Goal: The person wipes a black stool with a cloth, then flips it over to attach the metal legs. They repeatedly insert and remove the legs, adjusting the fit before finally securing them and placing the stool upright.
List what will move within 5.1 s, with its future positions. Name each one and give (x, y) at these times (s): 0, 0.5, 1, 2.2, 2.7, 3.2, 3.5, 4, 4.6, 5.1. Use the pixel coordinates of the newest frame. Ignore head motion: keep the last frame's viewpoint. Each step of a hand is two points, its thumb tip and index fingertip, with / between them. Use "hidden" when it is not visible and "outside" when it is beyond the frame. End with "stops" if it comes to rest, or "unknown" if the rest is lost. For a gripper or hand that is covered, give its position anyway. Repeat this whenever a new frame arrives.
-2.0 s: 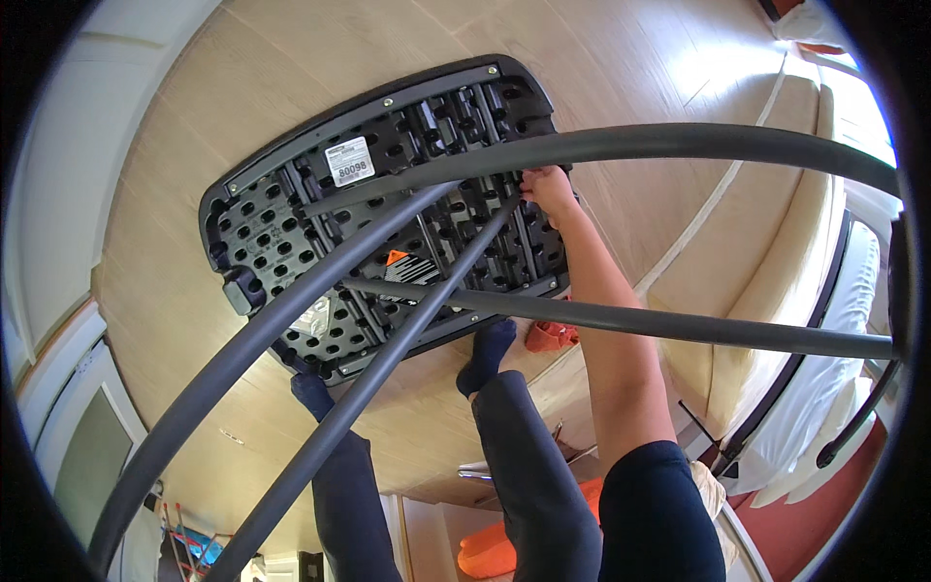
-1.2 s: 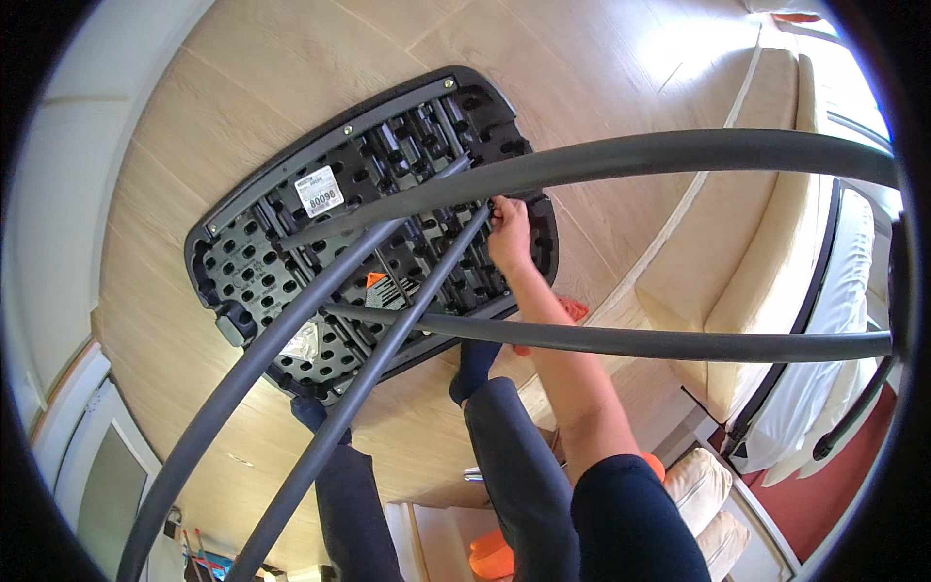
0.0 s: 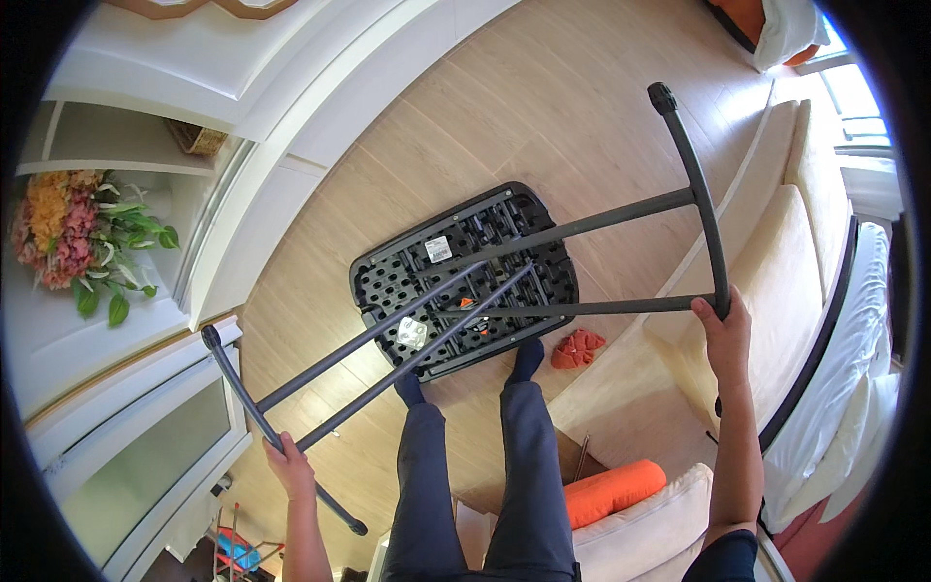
black folding table with metal legs: (465, 281) (464, 288) (483, 290) (524, 324) (495, 302) (474, 286) (478, 291) (476, 282) (467, 279) (456, 284)
left hand: (284, 432)/(284, 437) (294, 424)/(295, 429) (285, 420)/(270, 420) (466, 330)/(465, 319) (519, 273)/(519, 289) (508, 278)/(514, 290) (502, 278)/(510, 291) (498, 281)/(509, 289) (466, 289)/(463, 285) (475, 397)/(472, 399)
right hand: (696, 297)/(712, 308) (708, 265)/(711, 286) (703, 283)/(706, 297) (700, 312)/(709, 298) (559, 256)/(556, 252) (510, 245)/(511, 244) (518, 230)/(510, 226) (526, 254)/(508, 247) (519, 265)/(512, 247) (510, 251)/(508, 241)

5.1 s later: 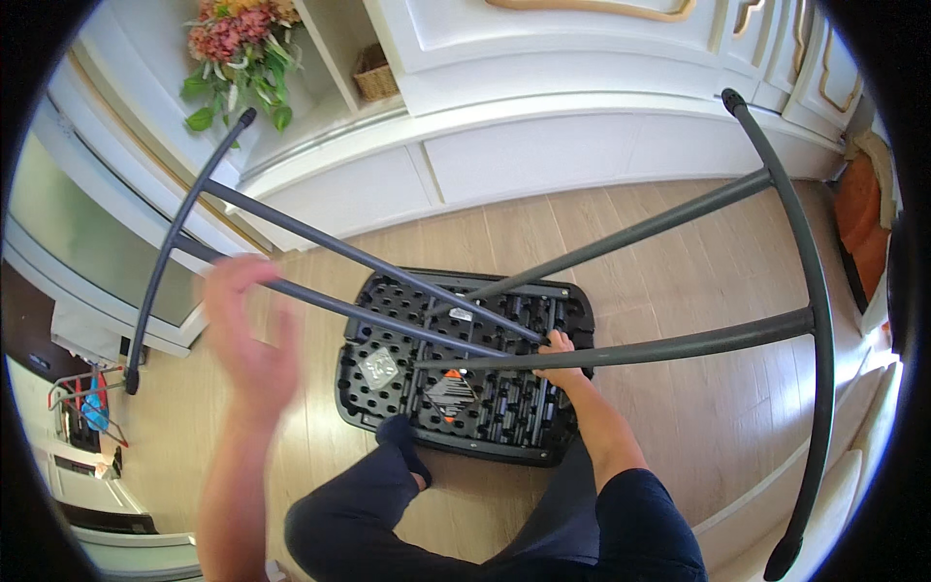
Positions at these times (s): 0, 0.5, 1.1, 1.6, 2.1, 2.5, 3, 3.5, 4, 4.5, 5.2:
black folding table with metal legs: (465, 361) (451, 352) (439, 385) (470, 389) (464, 396) (493, 397) (512, 352) (503, 349) (497, 347) (511, 326) (533, 306)
left hand: (338, 309)/(328, 277) (727, 301)/(713, 278) (277, 137)/(270, 141) (186, 181)/(190, 191) (193, 176)/(196, 187) (536, 163)/(505, 145) (723, 352)/(729, 333) (548, 343)/(540, 330) (405, 342)/(405, 347) (374, 330)/(390, 334) (339, 293)/(351, 300)
right hand: (542, 367)/(546, 356) (555, 368)/(558, 344) (525, 332)/(520, 310) (499, 315)/(493, 271) (484, 309)/(507, 234) (570, 301)/(574, 259) (696, 331)/(674, 324) (665, 346)/(648, 343) (665, 359)/(662, 358) (674, 335)/(675, 335) (685, 299)/(688, 284)

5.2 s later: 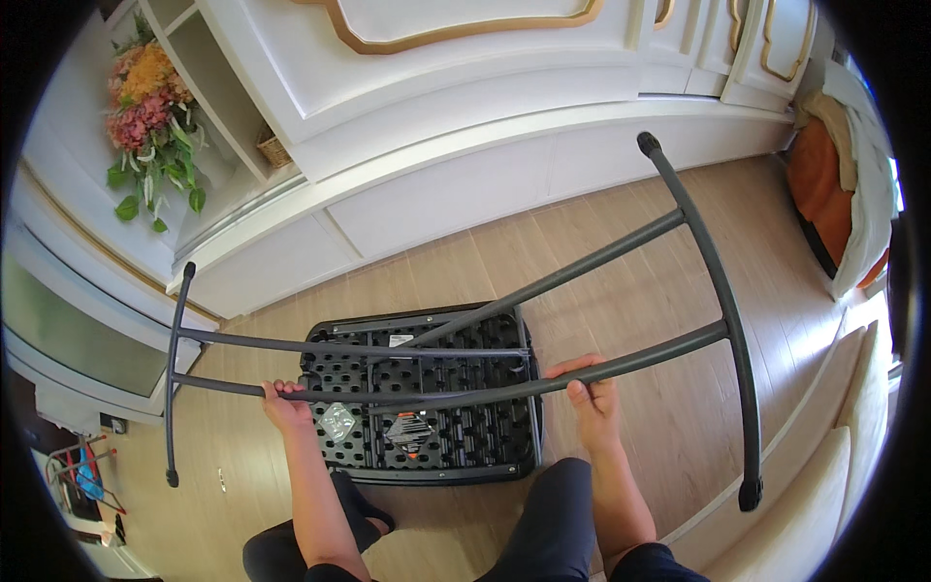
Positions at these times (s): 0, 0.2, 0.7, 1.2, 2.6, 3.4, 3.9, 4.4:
black folding table with metal legs: (422, 393) (407, 399) (302, 430) (305, 426) (343, 425) (349, 396) (405, 358) (397, 369)
left hand: (264, 379)/(275, 385) (245, 368)/(251, 372) (212, 324)/(214, 329) (180, 340)/(191, 343) (181, 344)/(192, 345) (165, 366)/(176, 370) (158, 363)/(180, 360) (158, 383)/(179, 377)
right hand: (571, 381)/(577, 362) (528, 378)/(531, 358) (301, 279)/(303, 257) (198, 293)/(207, 258) (274, 204)/(300, 190) (175, 352)/(166, 301) (196, 367)/(190, 306) (425, 383)/(433, 392)

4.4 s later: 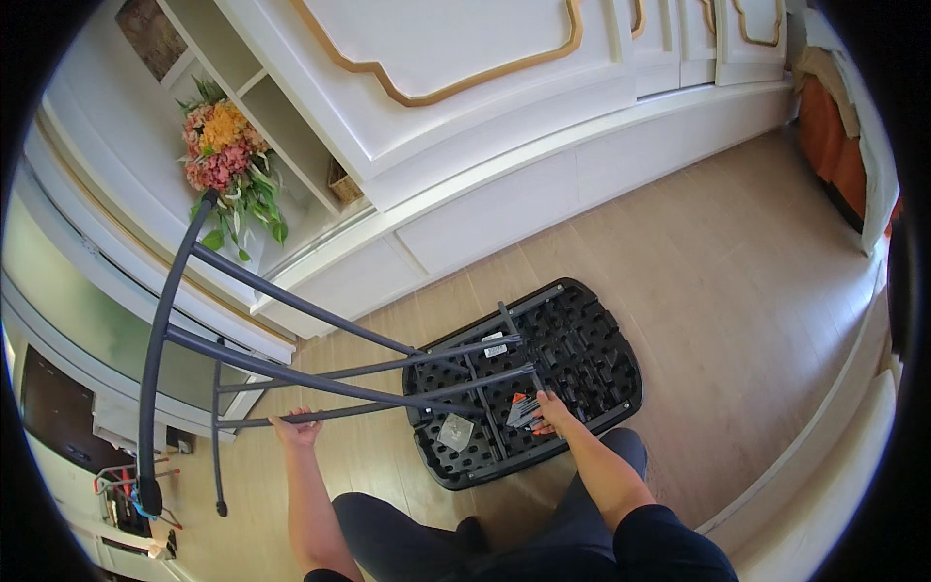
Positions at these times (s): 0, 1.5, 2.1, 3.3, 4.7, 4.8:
black folding table with metal legs: (521, 381) (537, 379) (531, 380) (540, 389) (509, 395) (506, 395)
left hand: (271, 415)/(296, 407) (259, 409)/(251, 404) (248, 411)/(254, 405) (285, 401)/(303, 403) (357, 420)/(355, 419) (370, 421)/(367, 420)
right hand: (542, 392)/(545, 399) (533, 440)/(538, 412) (626, 377)/(651, 359) (654, 394)/(668, 353) (580, 438)/(596, 395) (577, 439)/(594, 397)

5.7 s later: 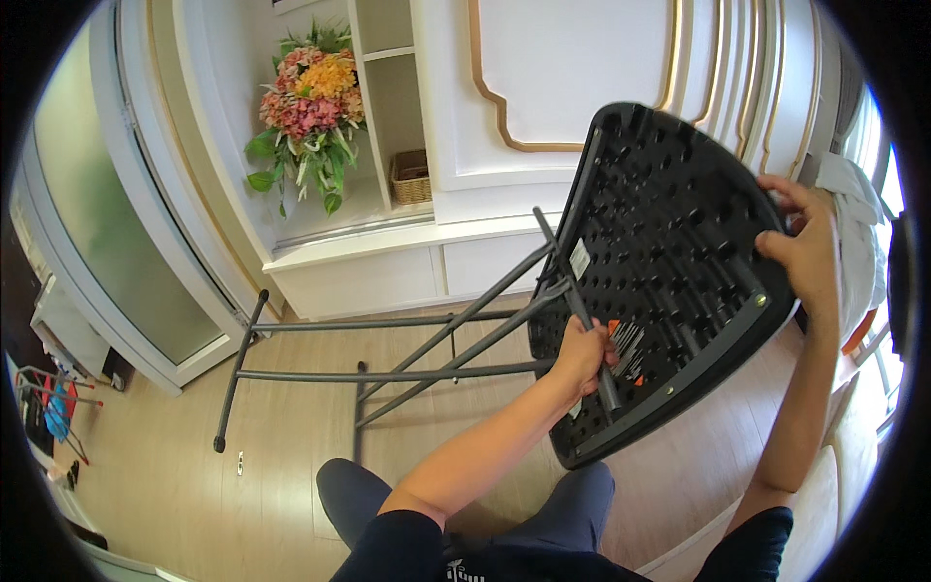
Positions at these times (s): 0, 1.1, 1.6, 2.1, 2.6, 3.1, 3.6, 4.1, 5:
black folding table with metal legs: (647, 284) (627, 333) (569, 287) (566, 282) (512, 267) (487, 300) (506, 401) (527, 420) (509, 422)
left hand: (606, 333)/(594, 325) (306, 406)/(305, 399) (327, 453)/(328, 448) (336, 448)/(337, 443) (347, 469)/(349, 447) (381, 485)/(375, 472) (393, 488)/(397, 493) (394, 503)/(404, 512) (451, 491)/(435, 478)
right hand: (768, 246)/(764, 187) (748, 164)/(714, 87) (611, 123)/(574, 78) (617, 140)/(594, 88) (507, 191)/(461, 135) (504, 373)/(469, 322) (446, 495)/(422, 475) (452, 525)/(433, 504) (688, 391)/(691, 369)

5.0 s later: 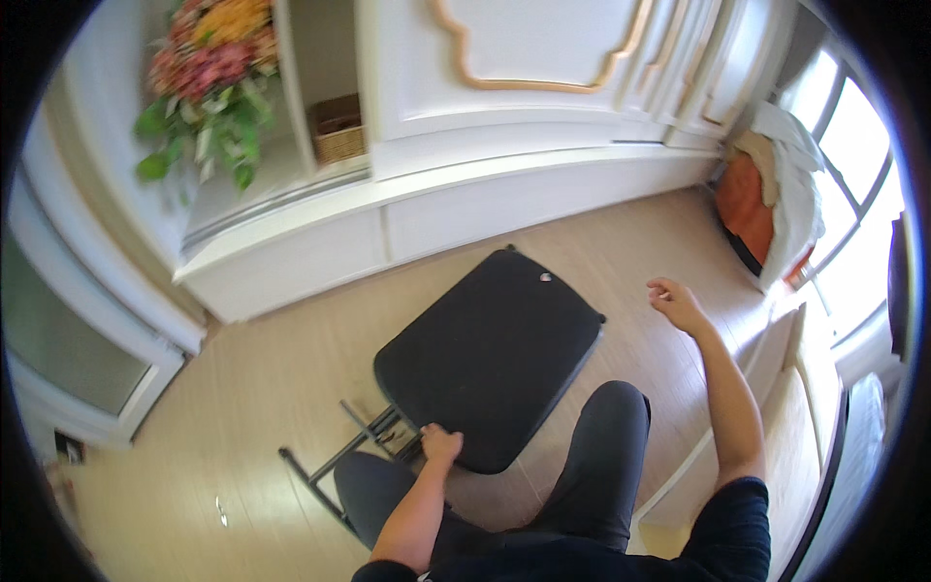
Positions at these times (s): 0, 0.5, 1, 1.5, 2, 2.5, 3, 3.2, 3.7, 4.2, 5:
black folding table with metal legs: (487, 356) (498, 355) (492, 355) (537, 318) (598, 236) hidden hidden hidden hidden outside (205, 561)
left hand: (460, 436)/(438, 428) (432, 439)/(417, 453) (418, 445)/(418, 462) (439, 435)/(448, 443) (447, 410)/(443, 429) unknown
right hand: (653, 311)/(650, 292) (589, 295)/(594, 298) (566, 283)/(573, 296) (639, 236)/(630, 238) (766, 126)/(719, 114) unknown

